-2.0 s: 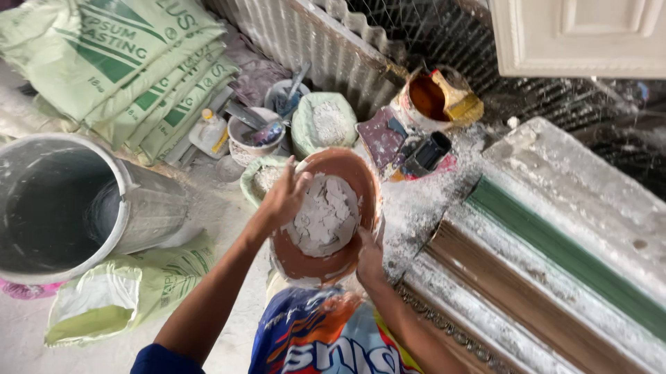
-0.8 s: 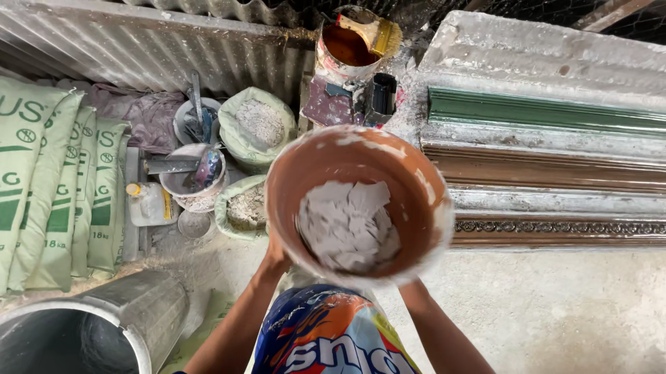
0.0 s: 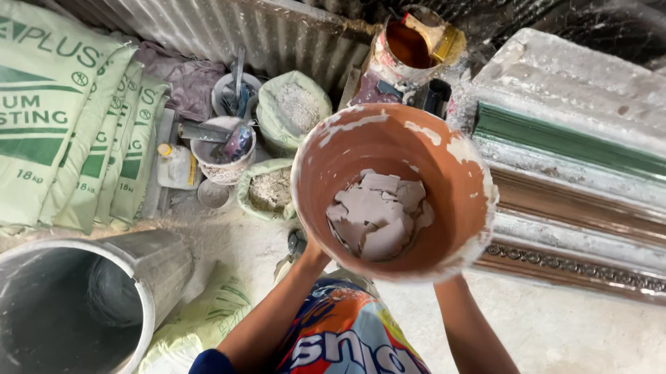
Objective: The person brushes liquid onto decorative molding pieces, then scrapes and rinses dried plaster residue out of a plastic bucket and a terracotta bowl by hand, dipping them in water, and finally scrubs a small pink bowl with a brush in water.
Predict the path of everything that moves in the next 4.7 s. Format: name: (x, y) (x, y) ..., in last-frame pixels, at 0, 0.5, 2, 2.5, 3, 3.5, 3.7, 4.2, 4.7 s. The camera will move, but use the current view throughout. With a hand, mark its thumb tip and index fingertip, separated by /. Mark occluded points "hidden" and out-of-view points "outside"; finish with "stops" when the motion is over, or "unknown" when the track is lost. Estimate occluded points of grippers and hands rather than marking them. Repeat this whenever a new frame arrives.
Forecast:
terracotta-colored plastic bucket: (392, 193) (376, 207) (263, 226) (267, 198) (265, 187) (262, 168) (254, 164) (254, 162) (254, 148)
left hand: (333, 201)/(344, 190) (308, 196)/(330, 190) (217, 219)/(235, 217) (235, 193)/(234, 187) (240, 193)/(235, 190) (240, 179)/(226, 170) (260, 189)/(235, 163) (287, 200)/(256, 162) (284, 196)/(259, 155)
right hand: (432, 197)/(426, 185) (406, 194)/(400, 181) (298, 195)/(285, 192) (288, 183)/(270, 183) (295, 170)/(289, 185) (308, 141)/(291, 144) (311, 139)/(291, 143) (315, 146)/(296, 151) (324, 133)/(301, 136)

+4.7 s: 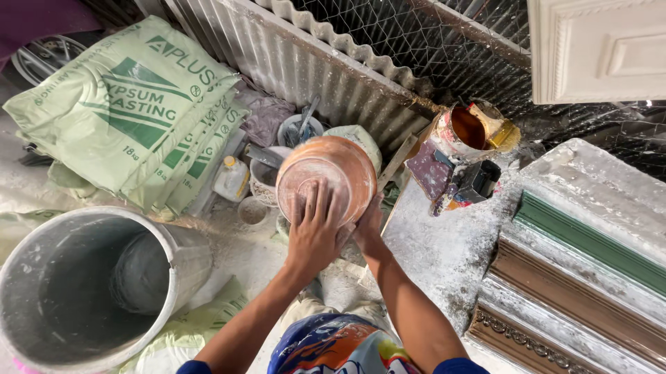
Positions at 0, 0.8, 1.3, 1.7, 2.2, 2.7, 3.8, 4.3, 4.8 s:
terracotta-colored plastic bucket: (327, 183) (352, 216) (393, 242) (421, 277) (423, 294) (417, 285) (402, 241) (400, 247) (393, 246)
plaster-crusted scraper: (443, 195) (443, 195) (443, 195) (443, 195) (443, 195) (443, 193) (443, 235) (402, 227) (351, 194)
left hand: (345, 229)/(336, 189) (272, 196)/(305, 192) (355, 217)/(358, 200) (400, 215)/(399, 210) (446, 198)/(441, 187) (438, 208)/(447, 177) (429, 245)/(425, 236) (390, 233)/(390, 223) (339, 198)/(357, 197)
right hand: (386, 186)/(362, 184) (409, 218)/(400, 203) (445, 261)/(451, 244) (470, 298)/(475, 280) (467, 326)/(477, 304) (468, 311)/(468, 291) (474, 201)/(434, 203) (444, 212)/(435, 202) (429, 221)/(421, 199)

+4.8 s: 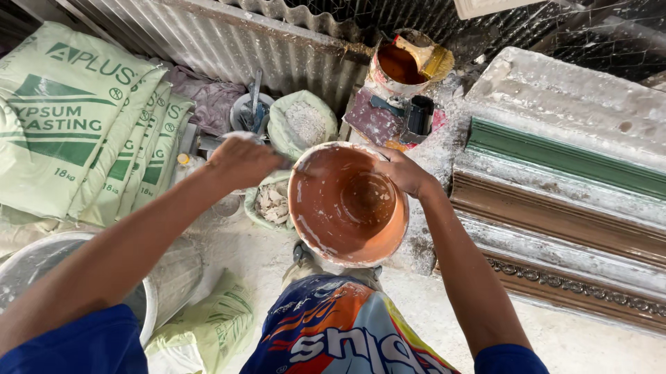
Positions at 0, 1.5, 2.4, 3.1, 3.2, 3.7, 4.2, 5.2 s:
terracotta-colored plastic bucket: (348, 204) (344, 196) (348, 190) (352, 191) (354, 189) (345, 183) (310, 146) (271, 116)
plaster-crusted scraper: (279, 161) hidden (353, 206) (351, 237) (340, 226) (294, 181) (305, 170) (300, 178)
left hand: (270, 168)/(290, 163) (361, 197)/(355, 189) (348, 209)/(344, 207) (337, 250)/(339, 238) (298, 230)/(295, 221) (275, 211)/(281, 200) (306, 177)/(304, 165) (277, 172)/(275, 159)
right hand: (376, 170)/(367, 150) (360, 162)/(350, 141) (366, 159)/(361, 136) (380, 167)/(386, 141) (385, 167)/(389, 140) (374, 160)/(377, 132) (350, 153)/(322, 125) (297, 172)/(274, 174)

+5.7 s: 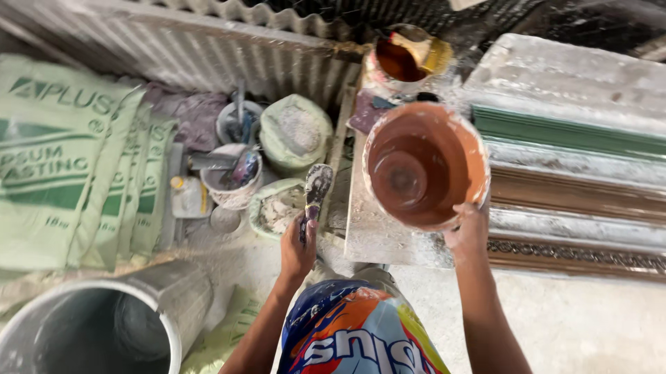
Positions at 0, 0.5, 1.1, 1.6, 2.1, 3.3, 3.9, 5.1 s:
terracotta-colored plastic bucket: (425, 166) (429, 216) (440, 202) (440, 202) (440, 202) (440, 202) (440, 202) (411, 221)
plaster-crusted scraper: (314, 197) (371, 129) (382, 127) stops
small green sack of plaster scraps: (278, 209) (278, 209) (278, 209) (278, 209) (280, 224) (281, 215) (283, 225) (283, 225)
left hand: (311, 221)/(310, 211) (363, 129)/(363, 137) (302, 202)/(296, 193) (254, 230)/(254, 235) (258, 226)/(255, 223) (265, 214)/(252, 215) (334, 155)/(329, 147) (432, 24)/(421, 36)
right hand: (456, 209)/(473, 181) (461, 248)/(474, 223) (437, 269)/(425, 257) (307, 227)/(311, 230) (314, 223)/(319, 232) (307, 197)/(318, 202) (390, 259)/(374, 247) (465, 214)/(462, 203)

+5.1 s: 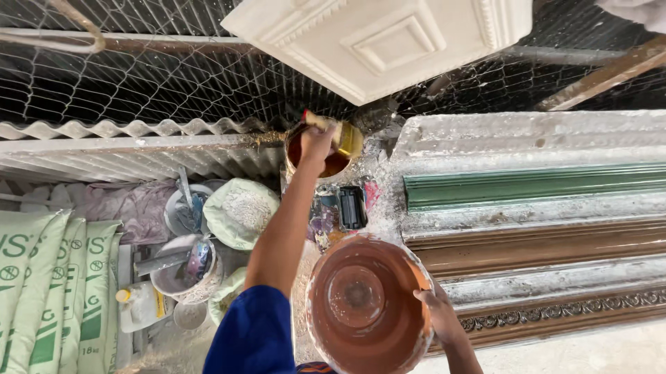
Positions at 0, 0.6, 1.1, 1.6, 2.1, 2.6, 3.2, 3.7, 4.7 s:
terracotta-colored plastic bucket: (369, 302) (372, 310) (355, 290) (302, 287) (306, 300) (310, 304) (316, 329) (319, 333) (296, 323)
wide paintbrush with yellow bristles: (338, 135) (329, 134) (269, 160) (293, 299) (306, 301) (318, 304) (319, 308) (329, 310) (308, 299)
left hand: (341, 116)/(335, 124) (333, 136)/(332, 122) (251, 158)/(254, 146) (307, 315)/(298, 298) (314, 305)/(301, 289) (339, 307)/(324, 287) (349, 287)/(347, 283) (336, 295)/(334, 284) (311, 324)/(296, 329)
right hand: (420, 290)/(416, 273) (421, 298)/(414, 283) (402, 311)/(396, 306) (356, 294)/(347, 278) (365, 298)/(350, 261) (346, 277)/(330, 244) (320, 292)/(297, 275) (303, 306)/(283, 291) (276, 288)/(265, 272)

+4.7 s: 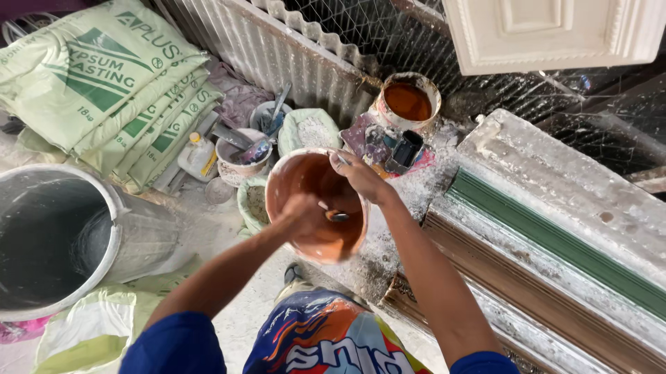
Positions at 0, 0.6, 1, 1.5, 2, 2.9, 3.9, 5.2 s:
terracotta-colored plastic bucket: (316, 205) (313, 201) (310, 211) (313, 213) (319, 215) (343, 207) outside outside
wide paintbrush with yellow bristles: (329, 211) (329, 214) (323, 208) (327, 193) (323, 206) (263, 152) (439, 111) hidden
left hand: (319, 229)/(306, 226) (327, 210)/(343, 204) (338, 209)/(337, 206) (318, 191)/(312, 191) (322, 217)/(316, 210) (277, 155)/(267, 149) (447, 138)/(432, 118) outside
right hand: (326, 158)/(322, 153) (324, 152)/(329, 146) (320, 169)/(315, 159) (318, 176)/(308, 167) (334, 168)/(322, 160) (389, 187)/(388, 181) outside outside

